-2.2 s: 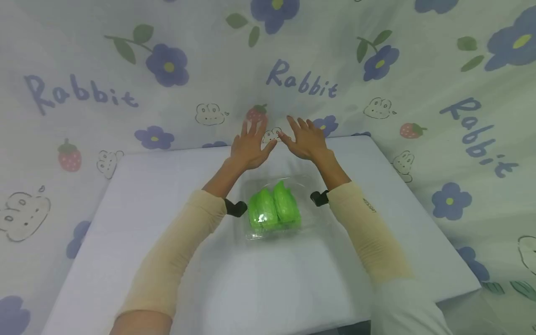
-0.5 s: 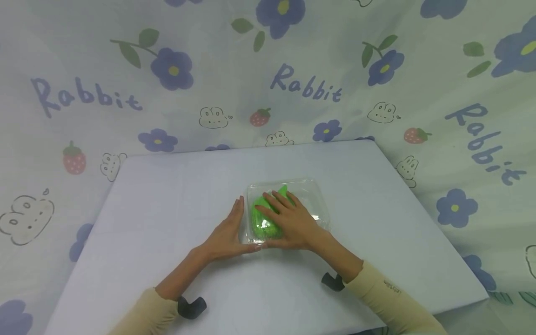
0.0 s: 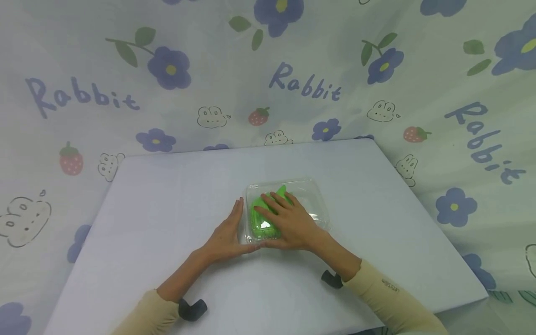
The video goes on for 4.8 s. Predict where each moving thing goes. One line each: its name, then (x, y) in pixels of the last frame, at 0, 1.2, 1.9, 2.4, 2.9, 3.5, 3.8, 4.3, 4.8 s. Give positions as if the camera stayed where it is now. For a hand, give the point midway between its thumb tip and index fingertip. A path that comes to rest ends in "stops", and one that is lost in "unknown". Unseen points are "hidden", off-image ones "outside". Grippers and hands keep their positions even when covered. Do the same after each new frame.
left hand: (246, 223) (252, 216) (322, 215) (319, 213) (319, 213) (318, 212) (317, 210) (291, 208) (271, 212)
right hand: (252, 227) (271, 220) (318, 219) (315, 217) (315, 217) (315, 216) (317, 214) (301, 212) (271, 220)

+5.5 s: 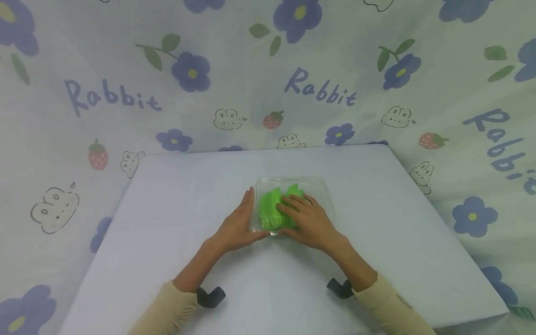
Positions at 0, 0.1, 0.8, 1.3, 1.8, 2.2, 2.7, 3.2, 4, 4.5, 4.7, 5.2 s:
right hand: (273, 221) (273, 220) (283, 180) (313, 155) (326, 135) (320, 148) (314, 165) (312, 181) (316, 209) (311, 201) (303, 200) (289, 200)

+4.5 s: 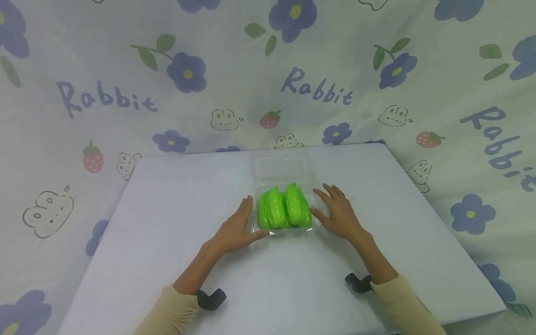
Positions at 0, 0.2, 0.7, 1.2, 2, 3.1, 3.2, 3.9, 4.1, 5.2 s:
green toy gourd: (293, 205) (293, 205) (292, 205) (296, 202) (328, 192) (339, 207) stops
right hand: (308, 201) (300, 200) (286, 200) (290, 198) (323, 186) (336, 200) (335, 200) (336, 193) (328, 189) (263, 201)

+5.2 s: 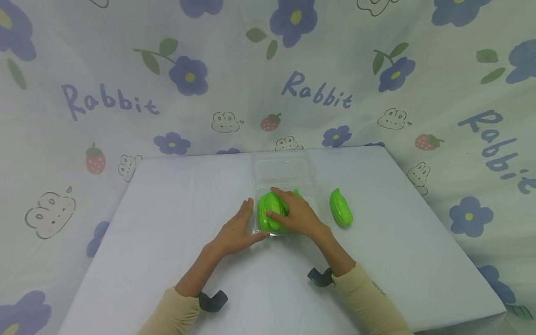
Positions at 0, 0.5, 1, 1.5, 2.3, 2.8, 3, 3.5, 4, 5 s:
green toy gourd: (274, 210) (277, 210) (289, 200) (316, 192) (357, 195) (357, 202) (355, 205) stops
green toy gourd: (297, 195) (297, 195) (297, 195) (297, 195) (297, 195) (297, 195) (297, 195) (297, 195) (297, 195) (302, 208)
right hand: (263, 202) (267, 202) (282, 192) (311, 183) (354, 187) (352, 194) (350, 198) (350, 191) (301, 196) (293, 205)

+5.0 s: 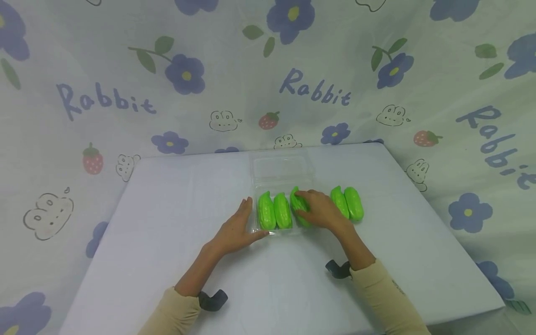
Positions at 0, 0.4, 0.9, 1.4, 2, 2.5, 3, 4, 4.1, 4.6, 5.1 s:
green toy gourd: (300, 207) (304, 202) (321, 191) (353, 188) (372, 197) (366, 203) stops
green toy gourd: (283, 211) (283, 211) (283, 211) (283, 211) (283, 211) (283, 211) (283, 211) (282, 211) (282, 211) (285, 210) (314, 192)
right hand: (292, 204) (296, 197) (315, 188) (351, 182) (369, 191) (364, 196) (360, 189) (274, 204) (273, 205) (277, 202) (310, 184)

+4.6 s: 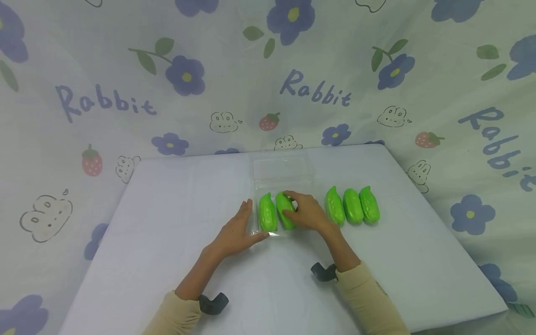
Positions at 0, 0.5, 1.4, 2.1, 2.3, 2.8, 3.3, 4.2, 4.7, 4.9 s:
green toy gourd: (286, 211) (314, 194) (385, 195) (381, 204) stops
right hand: (278, 204) (310, 185) (387, 187) (382, 196) (379, 191) (297, 187) (259, 204) (257, 208) (262, 202) (264, 200)

